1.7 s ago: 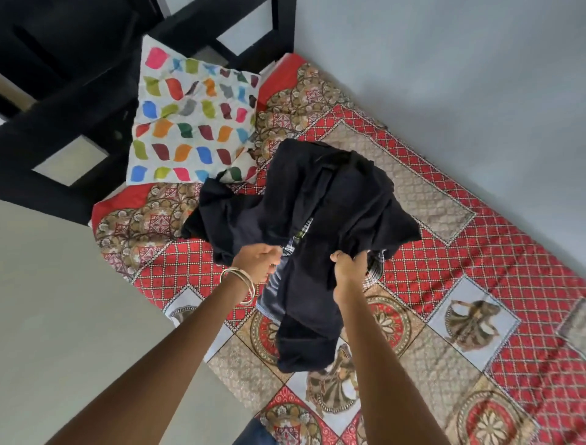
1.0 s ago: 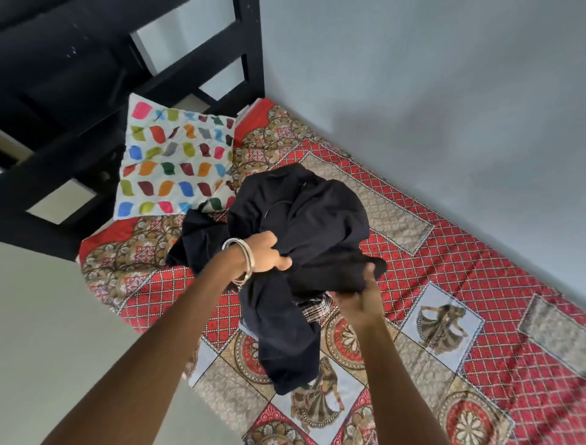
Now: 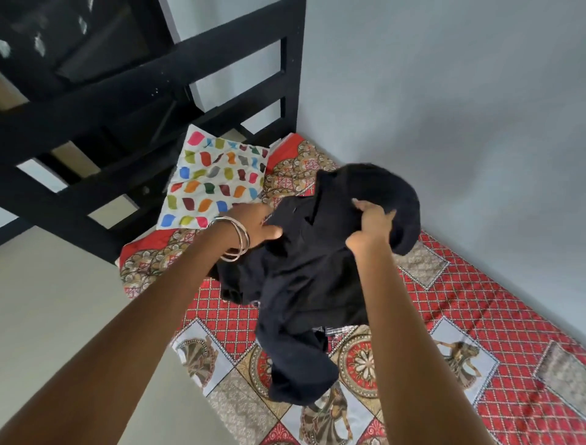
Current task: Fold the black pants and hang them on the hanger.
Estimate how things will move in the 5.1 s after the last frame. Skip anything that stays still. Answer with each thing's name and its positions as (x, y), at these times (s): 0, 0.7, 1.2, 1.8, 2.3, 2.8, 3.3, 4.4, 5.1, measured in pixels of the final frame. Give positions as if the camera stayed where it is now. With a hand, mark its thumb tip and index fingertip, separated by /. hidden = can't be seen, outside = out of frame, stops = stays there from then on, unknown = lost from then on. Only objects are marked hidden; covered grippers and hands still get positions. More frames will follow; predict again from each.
black cargo pants: (311, 257) (322, 253) outside hidden hidden hidden hidden hidden hidden
left hand: (280, 229)/(272, 216) (345, 134)/(329, 129) unknown
right hand: (352, 204)/(381, 200) (445, 250)/(439, 231) unknown

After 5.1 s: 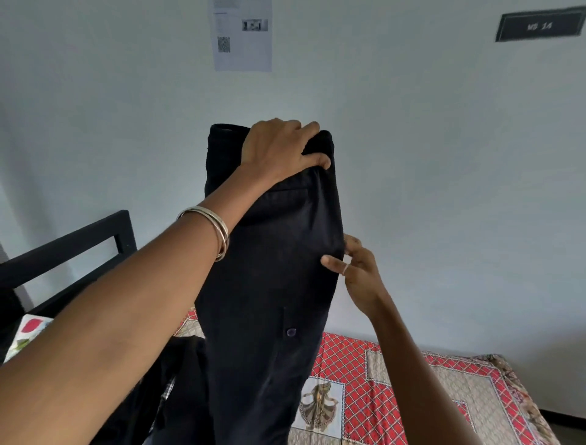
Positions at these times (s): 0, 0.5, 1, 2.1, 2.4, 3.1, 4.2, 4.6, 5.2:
black cargo pants: (266, 298) (272, 290) (328, 302) outside outside outside outside outside outside
left hand: (335, 159)/(311, 126) (342, 150)/(318, 122) (311, 165)/(306, 158) outside outside outside outside/(355, 439) outside outside
right hand: (320, 260)/(322, 241) (316, 276)/(319, 260) (363, 293)/(374, 283) outside outside outside outside unknown

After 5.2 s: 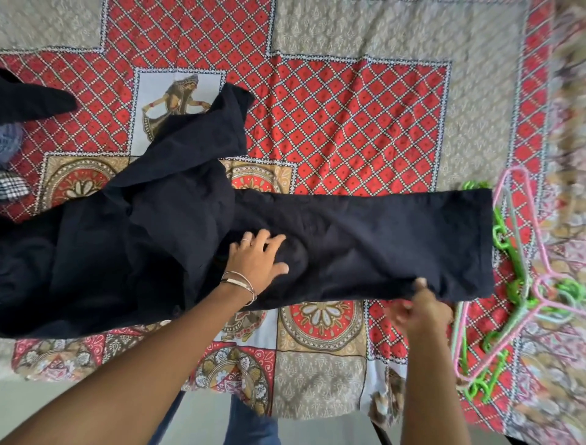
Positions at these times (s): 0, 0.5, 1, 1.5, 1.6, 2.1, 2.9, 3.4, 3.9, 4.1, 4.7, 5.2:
black cargo pants: (229, 248) (245, 245) (238, 244) (227, 254) (225, 256) (190, 252) (258, 247) (271, 249) (280, 251) (276, 248) (261, 249) (226, 248)
left hand: (285, 266)/(281, 233) (294, 317)/(318, 246) (284, 264)/(279, 222) (168, 188)/(107, 155) (153, 191)/(108, 177) (306, 300)/(316, 269) (311, 299)/(351, 235) (361, 285)/(368, 219) (354, 297)/(367, 274) (371, 293)/(387, 286) (344, 296)/(350, 233) (276, 244)/(281, 238)
right hand: (410, 277)/(407, 292) (353, 234)/(364, 219) (379, 249)/(409, 225) (314, 256)/(313, 229) (305, 257)/(309, 240) (390, 194)/(359, 176) (461, 233)/(473, 236) (485, 256)/(493, 271) (446, 236)/(442, 227) (386, 257)/(377, 232) (406, 274)/(440, 294) (359, 247)/(368, 249)

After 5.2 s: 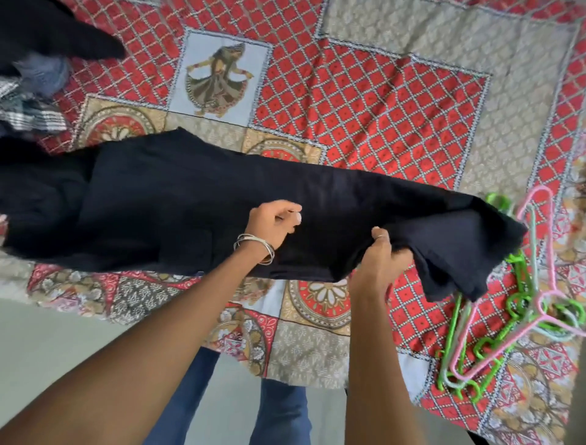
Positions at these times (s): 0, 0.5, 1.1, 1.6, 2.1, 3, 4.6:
black cargo pants: (247, 211) (156, 211) (107, 204) (108, 205) (126, 212) (127, 202) (135, 206)
left hand: (294, 216)/(300, 211) (14, 187)/(68, 204) (22, 223)/(22, 211) (105, 242)/(96, 187) (125, 197)/(128, 187) (237, 151)/(235, 139) (69, 202)/(72, 197)
right hand: (374, 231)/(382, 234) (152, 280)/(165, 264) (159, 228)/(164, 215) (111, 222)/(112, 191) (242, 228)/(264, 226) (228, 243)/(242, 244) (235, 244)/(257, 230)

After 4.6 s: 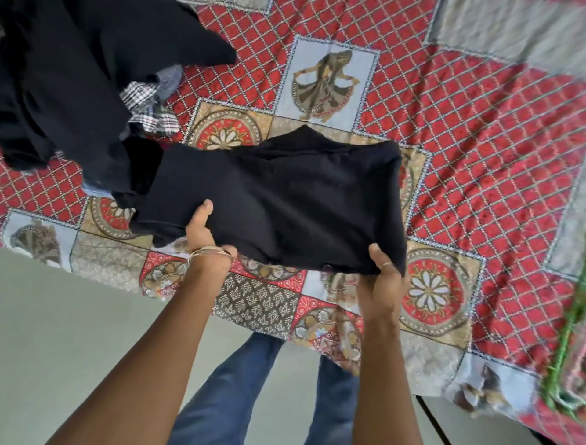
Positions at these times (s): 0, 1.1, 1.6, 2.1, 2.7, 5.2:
black cargo pants: (279, 206) (445, 222) (445, 222) (445, 222) (413, 206) (361, 190)
pink plastic hanger: (577, 358) (577, 358) outside (413, 201) (405, 204) hidden
left hand: (217, 201)/(217, 195) (470, 265)/(485, 238) (558, 234)/(559, 225) (412, 183)/(422, 172) (408, 194)/(407, 176) (314, 176)/(305, 151)

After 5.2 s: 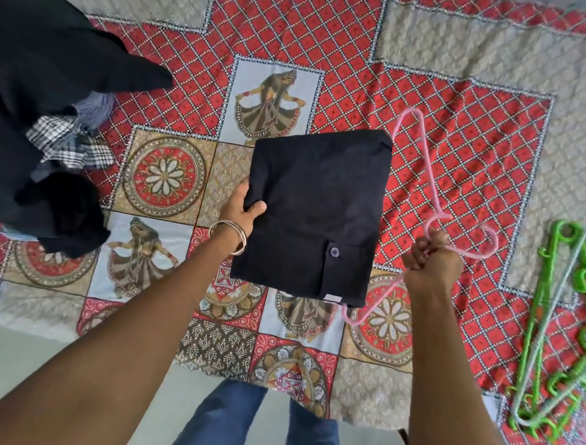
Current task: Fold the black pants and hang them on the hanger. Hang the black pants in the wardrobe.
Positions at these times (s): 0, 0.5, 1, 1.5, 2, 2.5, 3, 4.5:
black cargo pants: (316, 216) (313, 215) (312, 220) (304, 219) (471, 280) hidden hidden hidden
pink plastic hanger: hidden hidden (398, 247) (411, 229) hidden hidden hidden hidden
left hand: (262, 206)/(252, 180) (281, 207)/(272, 213) (265, 209)/(235, 187) (302, 268)/(322, 236) unknown

